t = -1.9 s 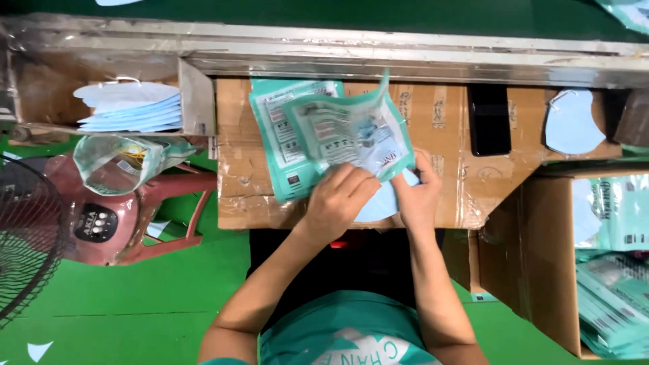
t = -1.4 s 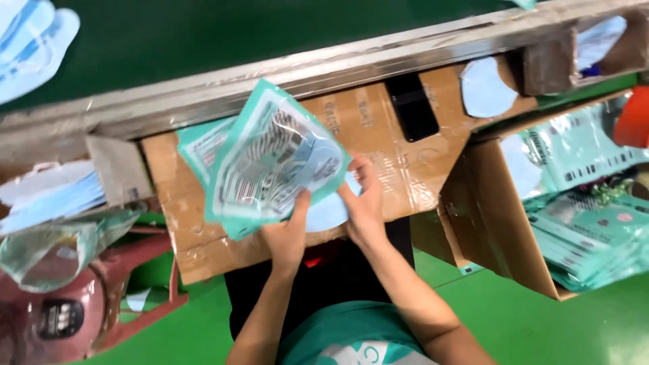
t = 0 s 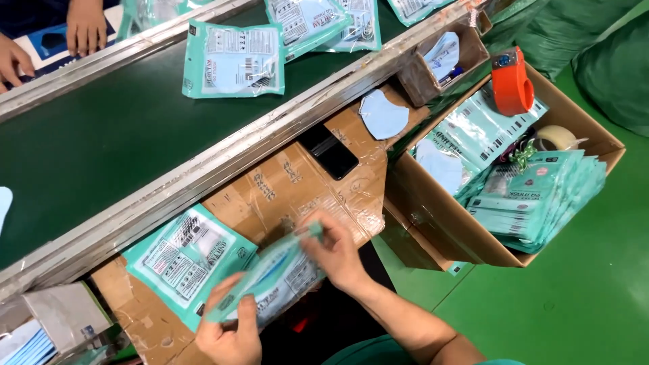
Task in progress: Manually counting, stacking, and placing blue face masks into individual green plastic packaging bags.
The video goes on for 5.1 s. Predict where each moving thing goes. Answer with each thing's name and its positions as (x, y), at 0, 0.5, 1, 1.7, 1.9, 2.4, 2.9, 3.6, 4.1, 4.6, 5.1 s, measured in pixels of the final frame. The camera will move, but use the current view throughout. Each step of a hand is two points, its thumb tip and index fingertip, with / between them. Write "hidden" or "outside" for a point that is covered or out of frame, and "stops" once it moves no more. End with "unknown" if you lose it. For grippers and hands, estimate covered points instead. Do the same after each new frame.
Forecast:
green plastic mask bag: (270, 281) (270, 296) (286, 293) (232, 110) stops
stack of empty green bags: (189, 261) (189, 261) (189, 261) (189, 261) (189, 261) (191, 269) (180, 274) (183, 279) (208, 268) (206, 271) (190, 305)
pile of spare blue masks: (25, 347) (25, 347) (25, 347) (25, 347) (25, 347) (25, 347) (25, 347) (25, 347) (25, 347) (25, 347) outside
left hand: (239, 293)/(235, 283) (258, 296)/(253, 289) (251, 297)/(246, 292) (255, 244)/(237, 221) (258, 232)/(246, 208) (150, 306)/(124, 295) (126, 320)/(136, 299) (145, 318)/(133, 309) (167, 286)/(139, 283) (165, 313)/(125, 306) outside
right hand: (301, 244)/(307, 242) (290, 282)/(292, 273) (296, 276)/(294, 265) (271, 151)/(255, 142) (288, 157)/(277, 147) (265, 239)/(256, 223) (220, 280)/(226, 234) (219, 273)/(216, 232) (224, 247)/(220, 219) (245, 221)/(237, 215) outside

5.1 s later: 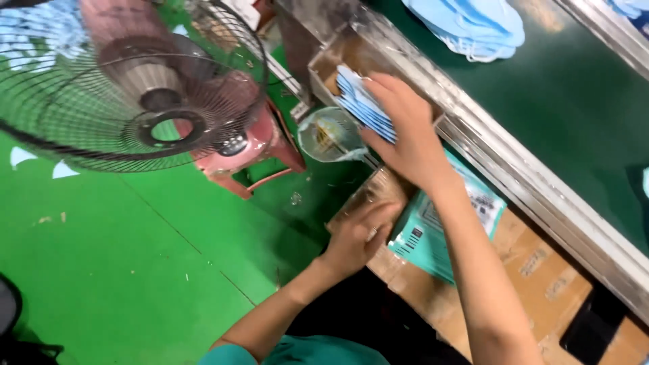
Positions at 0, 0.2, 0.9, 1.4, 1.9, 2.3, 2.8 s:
pile of spare blue masks: (365, 103) (353, 87) (366, 102) (374, 102) (375, 101) (348, 84) (348, 84)
left hand: (388, 224)/(396, 203) (390, 231)/(398, 210) (392, 215)/(401, 197) (371, 133)/(373, 90) (372, 109)/(372, 79) (409, 107)/(421, 72) (464, 17)/(465, 17)
right hand: (367, 134)/(370, 86) (342, 110)/(339, 82) (384, 135)/(356, 110) (395, 121)/(383, 100) (379, 119)/(404, 52) (421, 133)/(430, 82) (475, 316)/(472, 302)

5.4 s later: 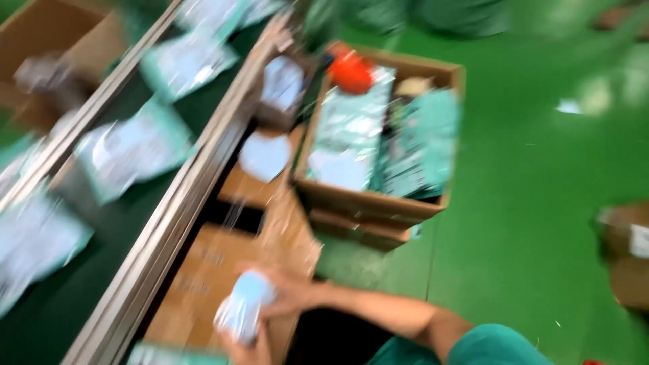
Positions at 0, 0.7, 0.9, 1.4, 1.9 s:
bunch of blue face masks: (244, 304) (234, 333) (235, 330) (239, 328) (233, 327)
right hand: (258, 320)/(239, 272) (246, 328)/(234, 324) (247, 324)/(238, 326) (248, 329)/(237, 325) (252, 322)/(239, 300)

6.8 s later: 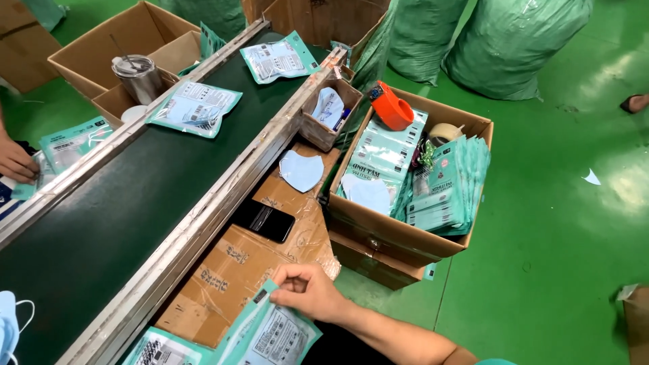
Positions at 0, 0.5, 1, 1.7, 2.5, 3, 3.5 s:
green plastic mask bag: (269, 333) (270, 329) (261, 326) (168, 153) stops
bunch of blue face masks: hidden hidden outside outside (246, 304) stops
right hand: (274, 299)/(271, 293) (257, 321)/(256, 319) (274, 321)/(266, 308) (231, 298)/(221, 296) (258, 314)/(245, 255) (260, 314)/(250, 252) (261, 319)/(249, 258)

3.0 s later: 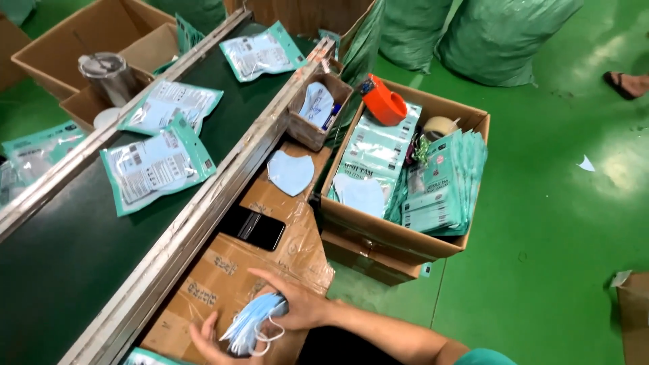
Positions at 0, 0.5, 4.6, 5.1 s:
green plastic mask bag: hidden hidden (172, 354) outside
left hand: (266, 324)/(199, 316) (276, 321)/(213, 313) unknown
right hand: (265, 333)/(251, 266) (265, 337)/(250, 272) (245, 341)/(227, 334) (265, 364)/(261, 356)

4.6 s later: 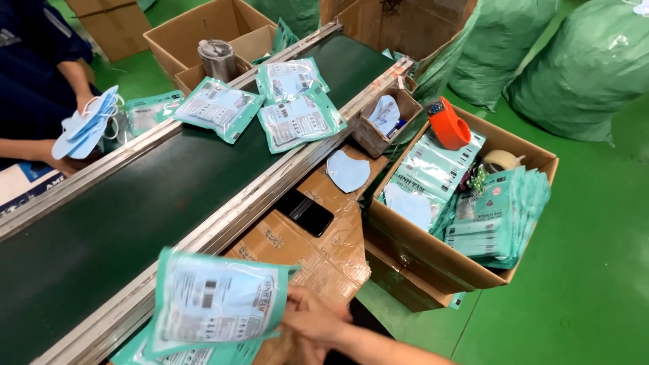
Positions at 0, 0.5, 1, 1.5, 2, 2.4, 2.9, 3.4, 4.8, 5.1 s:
green plastic mask bag: (218, 302) (279, 336) (288, 319) (293, 333) (277, 355) (282, 361) (273, 349) (253, 174) (242, 152) (242, 152)
bunch of blue face masks: hidden hidden hidden hidden outside outside outside outside (288, 283) (293, 288)
right hand: (278, 311)/(264, 301) (296, 332)/(295, 324) (307, 281)/(303, 276) (295, 304)/(302, 305) (289, 332)/(289, 325) (288, 344)/(285, 337) (305, 303)/(298, 293) (265, 221)/(255, 214) (305, 296)/(302, 243) (303, 300)/(301, 243)

